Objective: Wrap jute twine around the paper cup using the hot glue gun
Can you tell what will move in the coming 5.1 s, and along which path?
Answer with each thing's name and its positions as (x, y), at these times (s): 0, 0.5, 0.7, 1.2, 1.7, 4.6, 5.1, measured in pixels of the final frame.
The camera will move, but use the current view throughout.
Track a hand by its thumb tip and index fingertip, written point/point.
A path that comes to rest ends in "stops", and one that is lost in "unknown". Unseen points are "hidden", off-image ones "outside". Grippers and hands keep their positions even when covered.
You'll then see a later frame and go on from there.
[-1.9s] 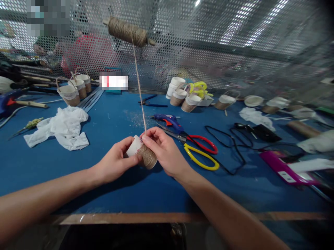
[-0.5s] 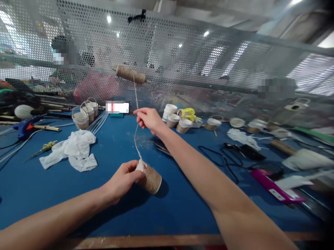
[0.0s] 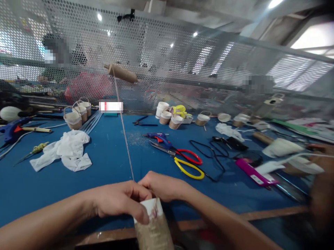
twine-wrapped paper cup: (153, 226) (147, 184) (143, 171) (142, 169) (141, 166) stops
blue hot glue gun: (161, 139) (161, 139) (161, 139) (159, 137) (167, 144) (168, 159) (169, 156)
jute twine strand: (128, 153) (115, 136) stops
left hand: (148, 222)/(147, 216) (142, 181)/(144, 179) (140, 171)/(139, 171) (139, 170)/(137, 173) (139, 167)/(136, 170) (138, 164)/(141, 164) (136, 164)/(141, 162)
right hand: (146, 194)/(141, 201) (133, 150)/(127, 144) (151, 132)/(150, 129) (158, 138)/(160, 136) (164, 153)/(162, 153) (169, 166)/(169, 177) (170, 167)/(165, 174)

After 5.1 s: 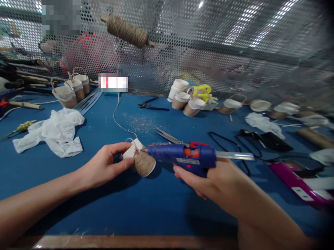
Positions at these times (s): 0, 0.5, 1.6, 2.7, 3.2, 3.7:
blue hot glue gun: (187, 157) (186, 156) (185, 150) (183, 149) (186, 156) (186, 151)
right hand: (182, 169)/(173, 175) (175, 165)/(182, 178) (174, 162)/(181, 172) (174, 160)/(183, 170) (173, 169)/(183, 175) (175, 160)/(183, 170)

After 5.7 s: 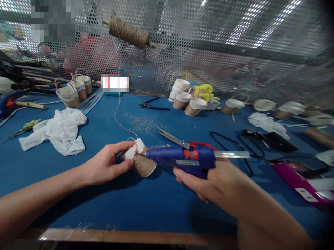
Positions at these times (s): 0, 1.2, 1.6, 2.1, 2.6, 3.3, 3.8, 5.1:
twine-wrapped paper cup: (142, 159) (142, 158) (141, 158) (141, 159) (142, 160) (144, 163) (146, 165) (147, 166)
blue hot glue gun: (185, 158) (185, 150) (180, 144) (177, 121) (174, 128) stops
jute twine strand: (115, 117) (115, 117) (115, 117) (115, 117) (115, 117) (134, 132) (135, 134) (133, 137)
left hand: (133, 161)/(142, 148) (133, 159)/(142, 148) (133, 160)/(142, 150) (134, 161)/(139, 158) (134, 162)/(136, 164) (137, 163)/(131, 168) (138, 166)/(134, 169) (138, 168)/(137, 171)
right hand: (173, 169)/(183, 179) (174, 161)/(184, 171) (173, 156)/(180, 166) (174, 123)/(174, 124) (137, 128)/(140, 138) (149, 141)/(153, 144) (152, 143)/(155, 148) (151, 143)/(154, 148)

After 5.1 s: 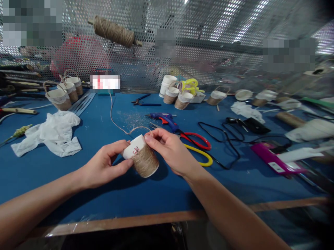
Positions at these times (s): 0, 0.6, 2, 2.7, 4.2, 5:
twine-wrapped paper cup: (142, 157) (142, 154) (136, 161) (138, 154) stops
blue hot glue gun: (165, 120) (165, 120) (165, 120) (165, 119) (176, 147) (178, 146)
jute twine strand: (128, 133) (127, 131) (118, 137) (112, 132) stops
left hand: (134, 160)/(134, 162) (136, 162)/(136, 158) (137, 160)/(134, 163) (134, 158)/(136, 158) (133, 154)/(132, 159) (133, 153)/(131, 159)
right hand: (144, 136)/(147, 141) (144, 135)/(147, 142) (136, 148)/(140, 153) (169, 120)/(170, 118) (168, 158)/(186, 172) unknown

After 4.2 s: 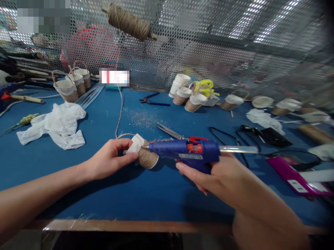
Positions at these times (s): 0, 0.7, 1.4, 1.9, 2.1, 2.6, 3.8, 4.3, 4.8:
blue hot glue gun: (188, 152) (190, 151) (192, 151) (193, 150) (192, 152) (191, 145) (188, 143) (190, 145) (190, 153)

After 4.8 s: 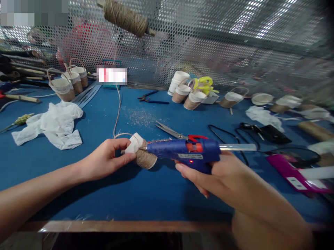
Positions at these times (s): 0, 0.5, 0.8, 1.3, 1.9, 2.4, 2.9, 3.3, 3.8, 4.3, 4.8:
twine-wrapped paper cup: (142, 152) (142, 152) (143, 153) (143, 153) (142, 151) (142, 150) (144, 158) (147, 162) (150, 165) (151, 167) (149, 162)
blue hot glue gun: (188, 152) (186, 154) (189, 146) (183, 140) (183, 112) (164, 116) (168, 118) (173, 120) stops
jute twine strand: (115, 128) (115, 128) (115, 128) (115, 128) (115, 128) (115, 128) (123, 120) (134, 131) (134, 133) (131, 132) (135, 123)
left hand: (136, 153)/(135, 159) (136, 153)/(136, 159) (135, 154)/(136, 159) (134, 155)/(135, 159) (133, 153)/(131, 158) (133, 152)/(134, 156) (137, 157)/(134, 162) (138, 161)/(134, 166) (139, 165)/(135, 169) (138, 168)/(136, 173) (137, 165)/(139, 168)
right hand: (176, 165)/(190, 178) (177, 166)/(196, 182) (176, 156)/(195, 173) (173, 153)/(190, 170) (178, 118)/(179, 124) (160, 113)/(161, 112) (142, 126)/(142, 130) (151, 131)/(159, 137) (153, 134)/(157, 142) (149, 139)/(153, 146) (150, 136)/(155, 146)

